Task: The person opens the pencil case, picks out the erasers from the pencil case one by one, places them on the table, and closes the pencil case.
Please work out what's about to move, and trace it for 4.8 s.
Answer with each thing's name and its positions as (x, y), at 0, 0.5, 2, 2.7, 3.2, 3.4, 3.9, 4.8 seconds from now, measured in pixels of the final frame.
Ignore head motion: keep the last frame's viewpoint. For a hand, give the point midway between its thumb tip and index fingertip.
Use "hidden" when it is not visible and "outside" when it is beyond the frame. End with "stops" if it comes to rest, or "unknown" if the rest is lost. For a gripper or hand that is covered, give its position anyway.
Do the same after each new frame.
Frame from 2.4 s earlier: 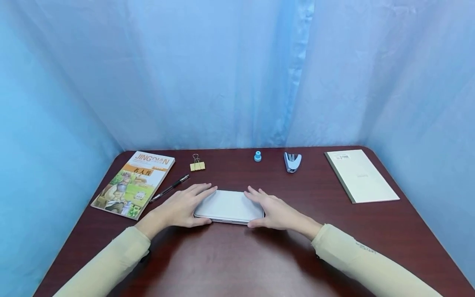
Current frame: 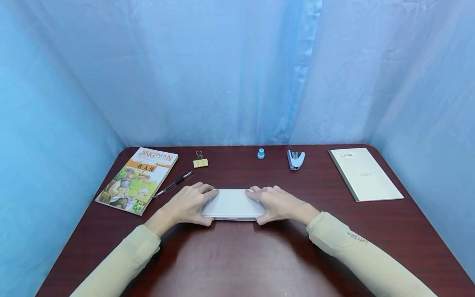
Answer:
left hand: (220, 203) (221, 205) (206, 192) stops
right hand: (254, 203) (254, 202) (267, 176) (271, 178) (261, 185) (258, 187) (259, 196) (259, 197)

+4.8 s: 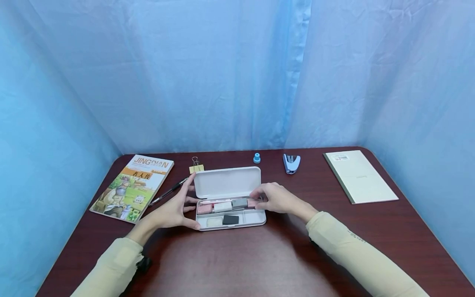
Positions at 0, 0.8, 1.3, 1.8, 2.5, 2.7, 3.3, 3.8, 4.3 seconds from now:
pink eraser: (254, 203) (254, 204) (255, 203) (254, 203) (258, 199) (266, 195) (287, 193) stops
right hand: (256, 202) (256, 204) (259, 202) (261, 203) (264, 199) (272, 194) (292, 191) (294, 190) (296, 187)

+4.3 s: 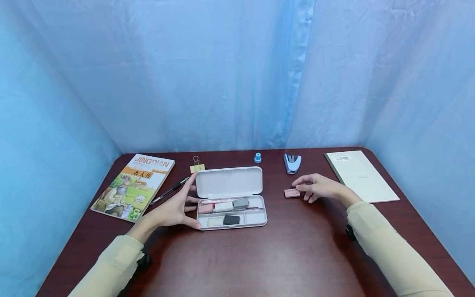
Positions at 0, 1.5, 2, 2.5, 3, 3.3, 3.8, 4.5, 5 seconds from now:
right hand: (297, 187) (269, 188) (252, 194) (251, 199) (249, 201) stops

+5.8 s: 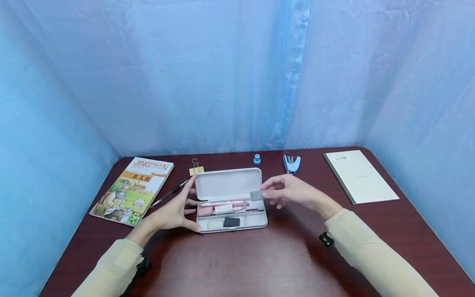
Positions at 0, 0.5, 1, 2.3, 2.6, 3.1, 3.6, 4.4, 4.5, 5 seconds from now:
gray eraser: (257, 196) (292, 184) (314, 188) (312, 195) stops
right hand: (265, 193) (300, 182) (321, 185) (316, 191) (315, 191) (315, 191) (304, 187) (246, 194) (242, 195) (235, 201)

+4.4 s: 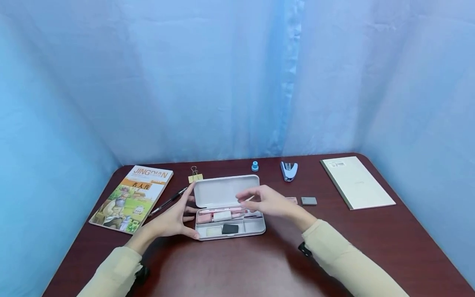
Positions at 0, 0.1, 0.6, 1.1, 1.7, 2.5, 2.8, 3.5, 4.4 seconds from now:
right hand: (244, 200) (240, 201) (233, 207) (231, 208) (232, 208) (232, 213) stops

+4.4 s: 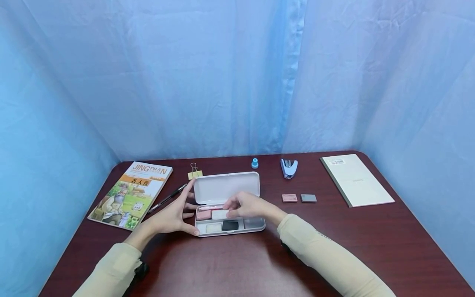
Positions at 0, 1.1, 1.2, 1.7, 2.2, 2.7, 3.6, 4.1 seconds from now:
white eraser: (220, 214) (233, 204) (237, 202) (268, 190) (298, 194) (322, 191) (329, 195) (327, 195)
right hand: (230, 213) (242, 201) (246, 198) (276, 188) (306, 192) (329, 188) (335, 191) (335, 191)

